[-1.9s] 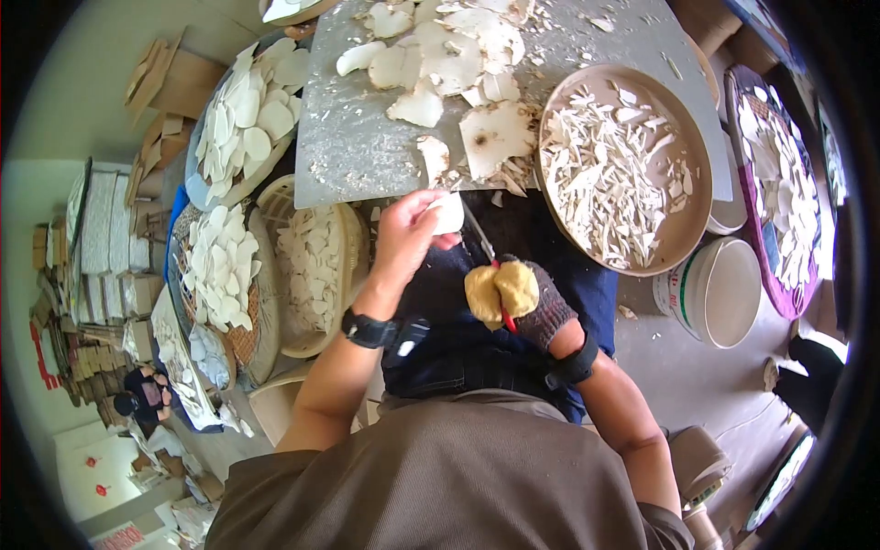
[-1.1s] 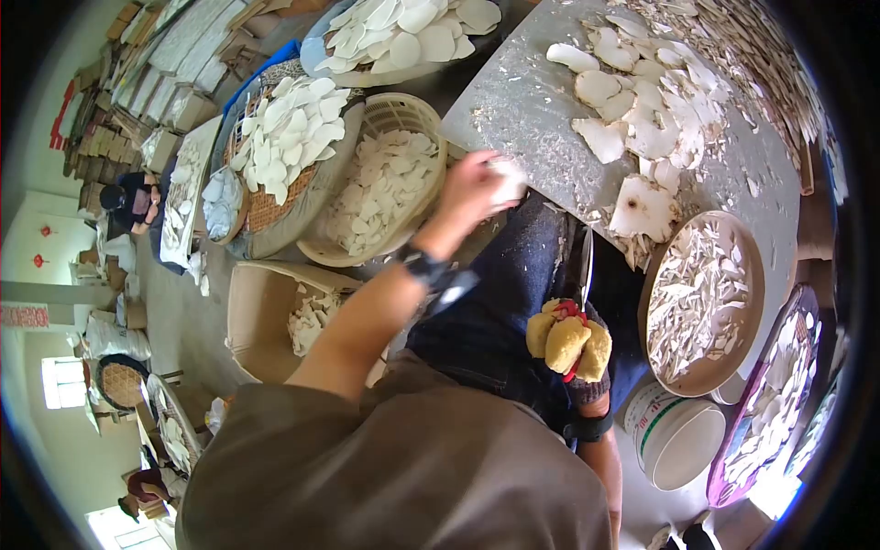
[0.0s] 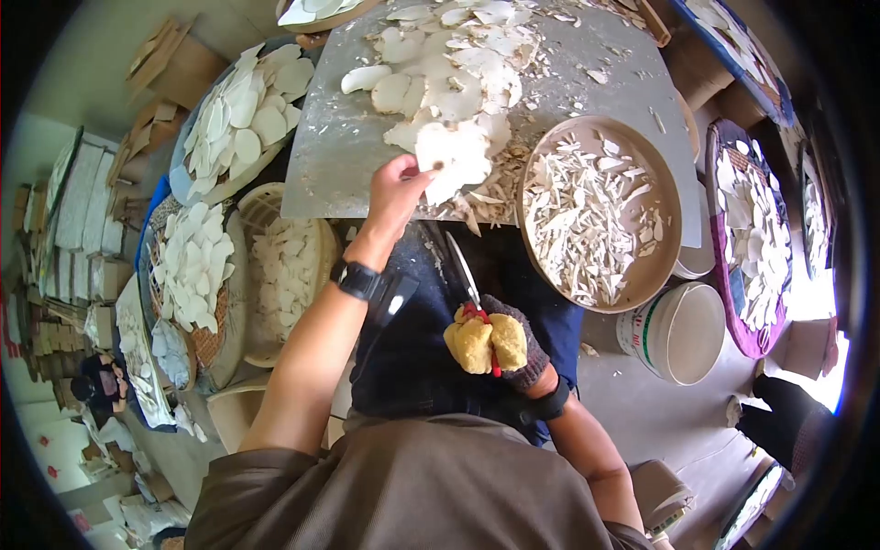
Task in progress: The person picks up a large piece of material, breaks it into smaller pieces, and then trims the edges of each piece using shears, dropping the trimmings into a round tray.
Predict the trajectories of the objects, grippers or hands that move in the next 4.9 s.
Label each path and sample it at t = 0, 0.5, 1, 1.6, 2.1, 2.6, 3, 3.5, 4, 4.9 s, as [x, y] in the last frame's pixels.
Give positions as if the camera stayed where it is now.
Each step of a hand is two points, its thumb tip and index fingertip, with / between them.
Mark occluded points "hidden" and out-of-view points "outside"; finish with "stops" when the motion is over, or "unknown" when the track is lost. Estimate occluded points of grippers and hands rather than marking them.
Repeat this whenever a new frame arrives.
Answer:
shears with padded red handles: [478, 319] [480, 303] [478, 289] [476, 296] [499, 291] [461, 271] [463, 264] [472, 258] [477, 265] [464, 280]
white slice with brown spot: [452, 155] [412, 186] [452, 214] [437, 231] [410, 184] [445, 193] [442, 194] [451, 177] stops
ragged white slice piece: hidden hidden hidden hidden hidden hidden hidden [443, 220] [440, 214] [428, 210]
left hand: [432, 175]/[432, 166] [401, 208]/[383, 181] [435, 230]/[421, 183] [432, 204]/[435, 168] [377, 171]/[376, 165] [423, 206]/[404, 179] [424, 205]/[407, 179] [434, 231]/[429, 201] [424, 216]/[415, 195] [416, 207]/[406, 184]
right hand: [469, 339]/[467, 320] [492, 300]/[471, 304] [471, 307]/[462, 288] [473, 324]/[472, 301] [501, 302]/[494, 297] [448, 286]/[441, 277] [447, 296]/[446, 281] [457, 272]/[455, 257] [461, 288]/[455, 269] [449, 312]/[444, 298]

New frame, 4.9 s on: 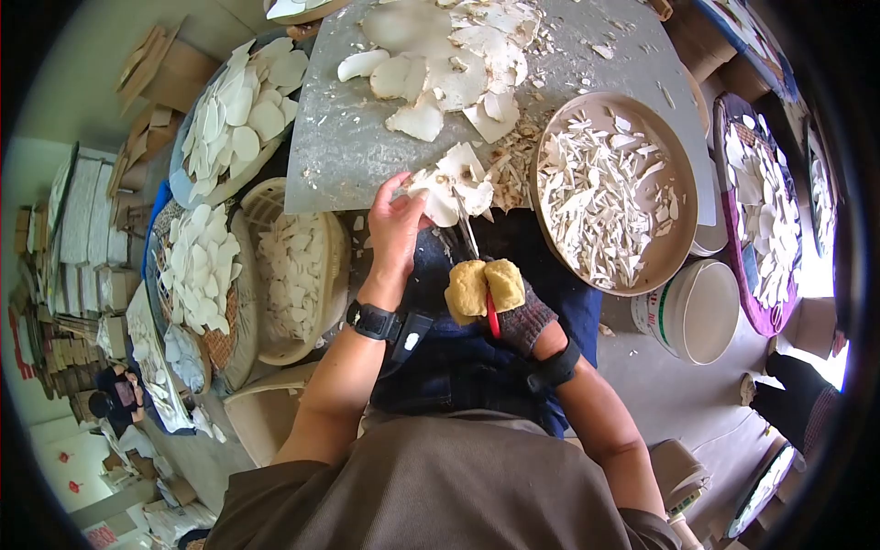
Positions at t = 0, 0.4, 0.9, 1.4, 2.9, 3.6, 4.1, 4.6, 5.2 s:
shears with padded red handles: [480, 268] [480, 272] [485, 268] [483, 270] [483, 265] [490, 255] [481, 260] [478, 272] [472, 301]
white slice with brown spot: [461, 159] [461, 159] [461, 159] [461, 159] [476, 188] [484, 177] stops
ragged white slice piece: [439, 197] [448, 202] [452, 216] [444, 214] hidden hidden hidden hidden hidden
small angular white slice piece: hidden hidden hidden hidden hidden [460, 221] [450, 208] [444, 209] hidden
left hand: [426, 195]/[414, 171] [438, 200]/[426, 172] [447, 209]/[441, 185] [440, 205]/[443, 199] [447, 207]/[444, 187] [449, 211]/[450, 196] [444, 204]/[442, 189] [441, 205]/[437, 192] [281, 229]/[275, 219]
right hand: [466, 303]/[460, 288] [467, 304]/[463, 289] [469, 301]/[465, 282] [474, 282]/[465, 283] [469, 292]/[465, 275] [473, 276]/[470, 265] [463, 280]/[458, 270] [461, 296]/[460, 282] [467, 325]/[462, 306]

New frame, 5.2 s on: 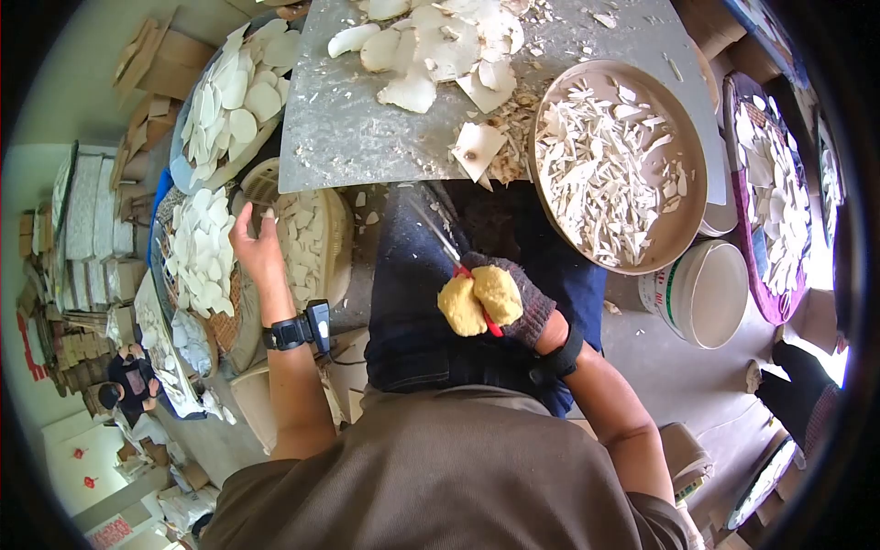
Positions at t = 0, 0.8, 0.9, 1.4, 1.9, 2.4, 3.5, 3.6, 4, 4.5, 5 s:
shears with padded red handles: [467, 278] [481, 249] [476, 234] [468, 216] [479, 218] [477, 233] [474, 283] [487, 281] [503, 264] [504, 262] [495, 268]
white slice with brown spot: [477, 148] [423, 128] [425, 143] [436, 152] [433, 169] [436, 165] hidden hidden hidden hidden hidden
small beige slice scrap: hidden hidden hidden hidden [472, 120] [472, 120] [477, 117] [468, 122] [271, 359] hidden hidden
left hand: [273, 209]/[267, 199] [417, 138]/[405, 122] [419, 155]/[399, 129] [427, 156]/[421, 132] [426, 169]/[424, 150] [430, 164]/[426, 142] [460, 122]/[458, 112] [451, 129]/[447, 122] [288, 358]/[277, 355] [331, 132]/[332, 120] [423, 71]/[397, 46]
right hand: [461, 304]/[457, 283] [474, 261]/[462, 259] [471, 249]/[459, 242] [455, 245]/[452, 229] [461, 250]/[457, 232] [466, 255]/[458, 240] [468, 293]/[461, 284] [478, 296]/[473, 282] [503, 274]/[492, 264] [505, 270]/[492, 263] [500, 262]/[485, 263]

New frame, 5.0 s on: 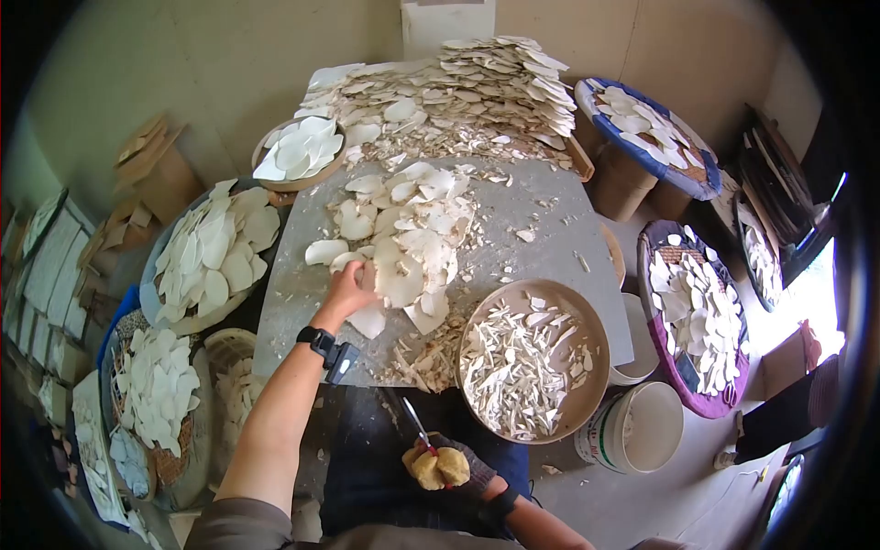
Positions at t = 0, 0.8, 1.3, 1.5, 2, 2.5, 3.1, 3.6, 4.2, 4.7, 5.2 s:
shears with padded red handles: [430, 451] [437, 438] [427, 418] [430, 419] [423, 426] [426, 424] [428, 424] [423, 424] [424, 425] [426, 431] [422, 424]
oval white slice: [356, 268] [362, 288] [397, 373] [402, 375] [399, 373] [404, 386] [401, 380] [387, 377] [393, 380] [393, 384] [397, 391]
left hand: [379, 296]/[361, 269] [363, 293]/[360, 290] [400, 379]/[389, 367] [407, 381]/[396, 367] [398, 378]/[384, 354] [403, 391]/[397, 366] [398, 386]/[397, 372] [384, 379]/[378, 364] [390, 378]/[388, 362] [390, 380]/[383, 364] [396, 389]/[394, 376]
right hand: [434, 446]/[422, 447] [443, 443]/[430, 439] [413, 430]/[411, 416] [415, 434]/[413, 420] [410, 448]/[411, 435] [417, 445]/[414, 432] [419, 434]/[416, 428] [411, 449]/[408, 436] [415, 446]/[411, 434] [415, 452]/[413, 446] [410, 444]/[404, 433]

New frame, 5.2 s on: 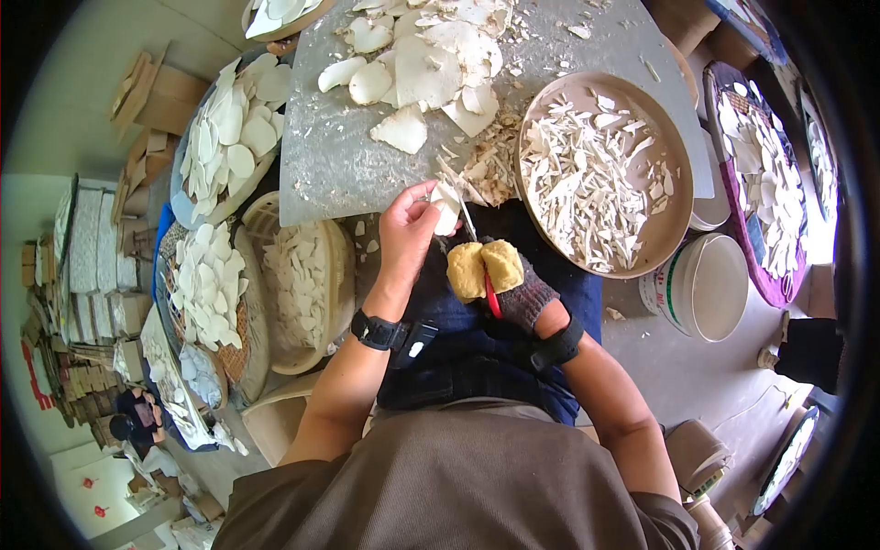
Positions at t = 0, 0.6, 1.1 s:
shears with padded red handles: [478, 250] [470, 276] [467, 282]
oval white slice: [444, 208] [366, 231] hidden
left hand: [442, 204]/[438, 189] [355, 225]/[360, 213] [413, 140]/[394, 114]
right hand: [466, 277]/[458, 263] [468, 309]/[466, 294] [461, 307]/[462, 290]

